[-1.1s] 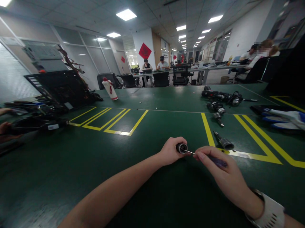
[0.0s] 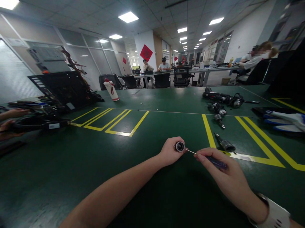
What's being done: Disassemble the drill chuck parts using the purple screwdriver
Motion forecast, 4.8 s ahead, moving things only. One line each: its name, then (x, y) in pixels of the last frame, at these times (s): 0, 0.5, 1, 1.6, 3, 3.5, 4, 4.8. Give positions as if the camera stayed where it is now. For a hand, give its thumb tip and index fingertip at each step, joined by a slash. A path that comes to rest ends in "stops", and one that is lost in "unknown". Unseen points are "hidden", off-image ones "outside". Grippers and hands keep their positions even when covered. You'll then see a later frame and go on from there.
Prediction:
right hand: (199, 157)/(195, 158) (197, 157)/(194, 159) (204, 148)/(200, 151) (202, 148)/(199, 151) (201, 149)/(199, 153) (196, 155)/(194, 157) (201, 149)/(198, 151) (197, 160)/(195, 162)

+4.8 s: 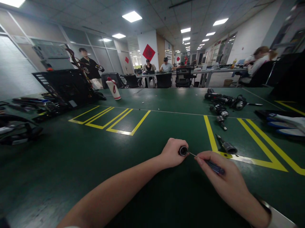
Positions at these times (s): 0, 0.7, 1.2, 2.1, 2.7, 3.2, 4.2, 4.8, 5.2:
purple screwdriver: (206, 162) (207, 159) (209, 159) (209, 160) (209, 159) (209, 155) (209, 164) (209, 165) (212, 162)
metal drill chuck with shaft: (183, 151) (181, 148) (182, 149) (184, 151) (183, 151) (183, 150) (179, 144) (177, 142) (184, 147)
left hand: (190, 155)/(187, 153) (189, 153)/(186, 151) (191, 155)/(186, 152) (191, 156)/(188, 153) (191, 156)/(187, 154) (193, 156)/(188, 153) (192, 150)/(184, 147) (190, 146)/(183, 144) (198, 158)/(189, 148)
right hand: (199, 161)/(197, 163) (201, 155)/(197, 159) (202, 156)/(199, 160) (201, 157)/(198, 162) (201, 156)/(199, 160) (204, 150)/(201, 153) (203, 165)/(197, 160) (205, 166)/(199, 163) (209, 163)/(204, 159)

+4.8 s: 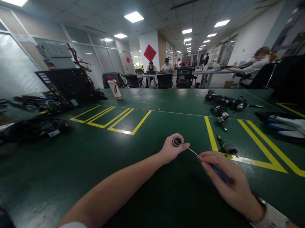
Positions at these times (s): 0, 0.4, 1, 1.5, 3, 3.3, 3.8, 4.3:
purple screwdriver: (210, 165) (213, 162) (244, 138) (266, 131) (197, 139) (203, 146) (199, 167) (200, 165)
metal drill chuck with shaft: (177, 142) (185, 147) (203, 144) (216, 148) stops
metal drill chuck with shaft: (222, 123) (222, 123) (222, 123) (222, 123) (178, 131) (172, 139) (175, 149) (178, 150)
left hand: (191, 146)/(184, 144) (199, 158)/(189, 148) (213, 154)/(208, 142) (226, 163)/(224, 146) (190, 136)/(187, 131) (181, 145)/(178, 139) (184, 153)/(179, 151) (182, 152)/(180, 152)
right hand: (206, 166)/(199, 162) (209, 163)/(204, 159) (233, 134)/(232, 132) (251, 124)/(254, 126) (193, 149)/(186, 141) (196, 158)/(193, 145) (192, 163)/(190, 170) (192, 164)/(191, 168)

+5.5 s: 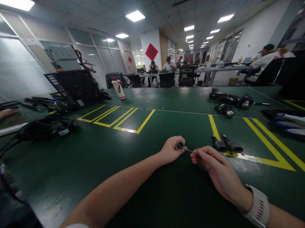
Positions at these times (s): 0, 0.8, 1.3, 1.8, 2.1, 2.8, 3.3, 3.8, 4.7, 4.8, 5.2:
right hand: (199, 151)/(194, 154) (196, 162)/(193, 165) (201, 149)/(197, 155) (201, 151)/(198, 158) (202, 148)/(198, 154) (202, 147)/(199, 150) (199, 156)/(197, 163) (200, 149)/(197, 156) (201, 147)/(199, 151) (201, 147)/(198, 151) (201, 153)/(195, 155)

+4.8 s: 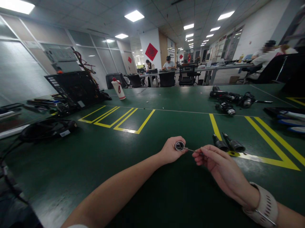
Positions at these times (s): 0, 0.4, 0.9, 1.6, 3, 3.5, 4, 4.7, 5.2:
purple screwdriver: (203, 154) (204, 156) (205, 161) (210, 147) hidden hidden hidden (223, 163) (224, 172)
metal drill chuck with shaft: (220, 144) (220, 144) (220, 144) (220, 144) hidden hidden (219, 143) (189, 156) (190, 155)
metal drill chuck with shaft: (179, 146) (178, 143) (174, 140) (187, 147) (243, 145) stops
left hand: (190, 151)/(184, 148) (190, 149)/(182, 146) (187, 145)/(180, 142) (193, 151)/(190, 145) (249, 152)/(252, 144) (239, 141)/(234, 129) (221, 146)/(223, 143) (186, 156)/(190, 144) (187, 156)/(190, 144)
right hand: (202, 147)/(198, 151) (201, 153)/(195, 155) (201, 160)/(196, 162) (205, 146)/(202, 147) unknown

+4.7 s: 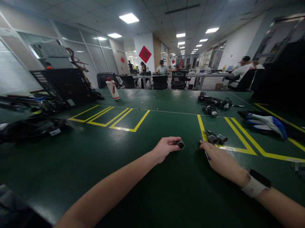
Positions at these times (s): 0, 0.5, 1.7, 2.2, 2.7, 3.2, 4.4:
purple screwdriver: (206, 152) (206, 158) (208, 148) (205, 156) (202, 158) (207, 147) (201, 175)
metal drill chuck with shaft: (180, 144) (181, 144) (184, 145) (180, 137) (180, 140) (180, 140) (182, 144)
left hand: (178, 148)/(181, 138) (178, 148)/(181, 138) (180, 155)/(186, 149) (178, 142)/(173, 135) (180, 146)/(179, 137) (181, 147)/(179, 137) (184, 152)/(182, 146)
right hand: (208, 155)/(199, 149) (212, 167)/(199, 163) (202, 148)/(197, 143) (197, 149)/(198, 162) (194, 153)/(199, 166) (205, 145)/(201, 150) (196, 174)/(187, 172)

